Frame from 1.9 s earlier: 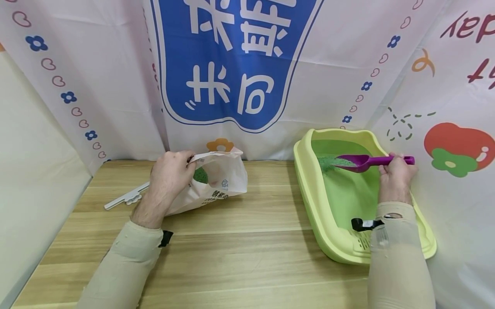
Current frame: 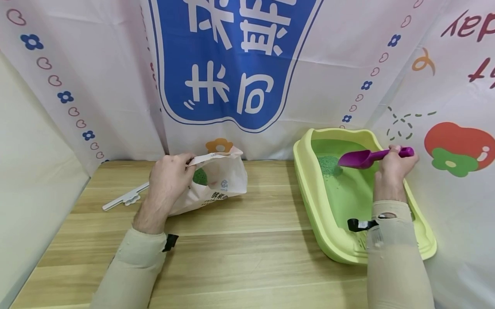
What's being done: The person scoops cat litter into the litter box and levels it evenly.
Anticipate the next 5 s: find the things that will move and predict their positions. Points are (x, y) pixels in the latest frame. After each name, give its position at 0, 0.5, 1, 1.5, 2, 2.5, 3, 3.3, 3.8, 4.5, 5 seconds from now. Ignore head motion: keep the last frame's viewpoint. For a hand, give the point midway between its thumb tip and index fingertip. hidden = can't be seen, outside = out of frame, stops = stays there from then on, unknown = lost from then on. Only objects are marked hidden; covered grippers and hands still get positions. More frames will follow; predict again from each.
purple plastic scoop: (370, 157) (361, 147) (353, 138) (344, 133) (323, 134) (298, 141) (280, 151) (273, 154) (260, 161) (248, 169) (244, 174)
right hand: (391, 145) (389, 137) (381, 128) (371, 123) (350, 123) (322, 128) (303, 134) (295, 137) (276, 145) (260, 156) (253, 162)

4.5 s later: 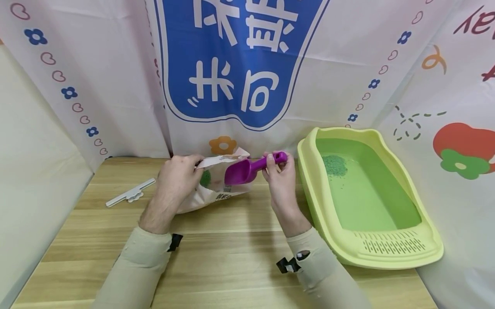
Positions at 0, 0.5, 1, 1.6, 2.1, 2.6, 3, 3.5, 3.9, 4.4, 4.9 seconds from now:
purple plastic scoop: (252, 167) (248, 173) (243, 175) (234, 176) (226, 175) (223, 175) (217, 175) (217, 172) (218, 173) (217, 173) (219, 170)
left hand: (197, 163) (197, 165) (198, 165) (197, 165) (197, 164) (196, 162) (196, 160) (195, 160) (195, 160) (193, 158) (187, 154)
right hand: (264, 154) (257, 161) (254, 162) (245, 167) (237, 170) (232, 168) (225, 171) (225, 166) (229, 164) (233, 166) (237, 164)

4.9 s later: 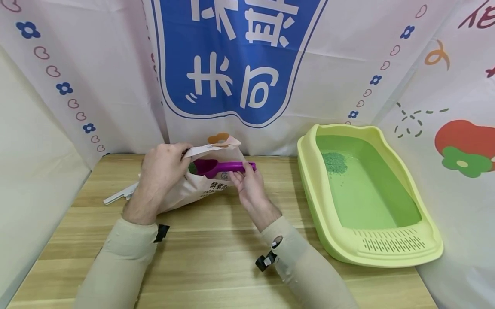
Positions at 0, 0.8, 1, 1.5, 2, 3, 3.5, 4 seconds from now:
purple plastic scoop: (218, 167) (223, 162) (226, 162) (233, 161) (240, 160) (255, 154) (268, 148) (286, 138)
right hand: (236, 161) (248, 156) (251, 155) (259, 154) (267, 152) (284, 144) (298, 140) (317, 133)

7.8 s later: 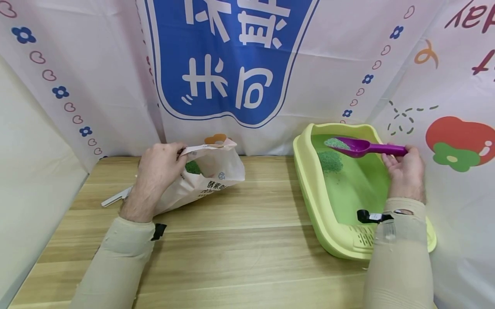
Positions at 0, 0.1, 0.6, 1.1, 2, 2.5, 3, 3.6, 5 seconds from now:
purple plastic scoop: hidden (367, 149) (364, 154) (363, 158) (363, 159) (367, 158) (366, 154) (349, 149) (347, 166)

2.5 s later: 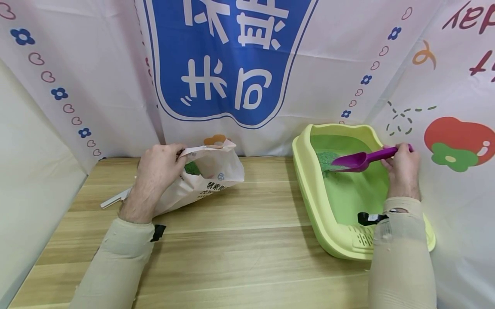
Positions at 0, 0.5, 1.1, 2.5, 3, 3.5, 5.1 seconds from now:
purple plastic scoop: (366, 159) (365, 155) (348, 150) (346, 166) hidden hidden (349, 169)
right hand: (391, 145) (385, 139) (363, 139) (347, 175) unknown

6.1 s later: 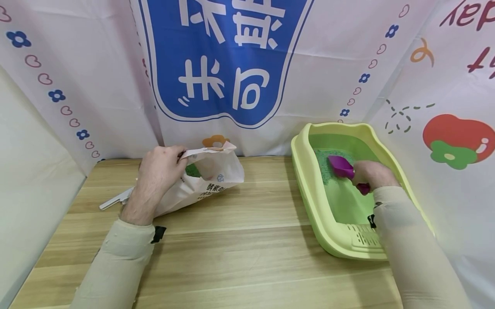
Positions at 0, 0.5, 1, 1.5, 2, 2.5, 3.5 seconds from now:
purple plastic scoop: hidden hidden hidden (350, 154) (346, 147) (338, 140) (296, 146)

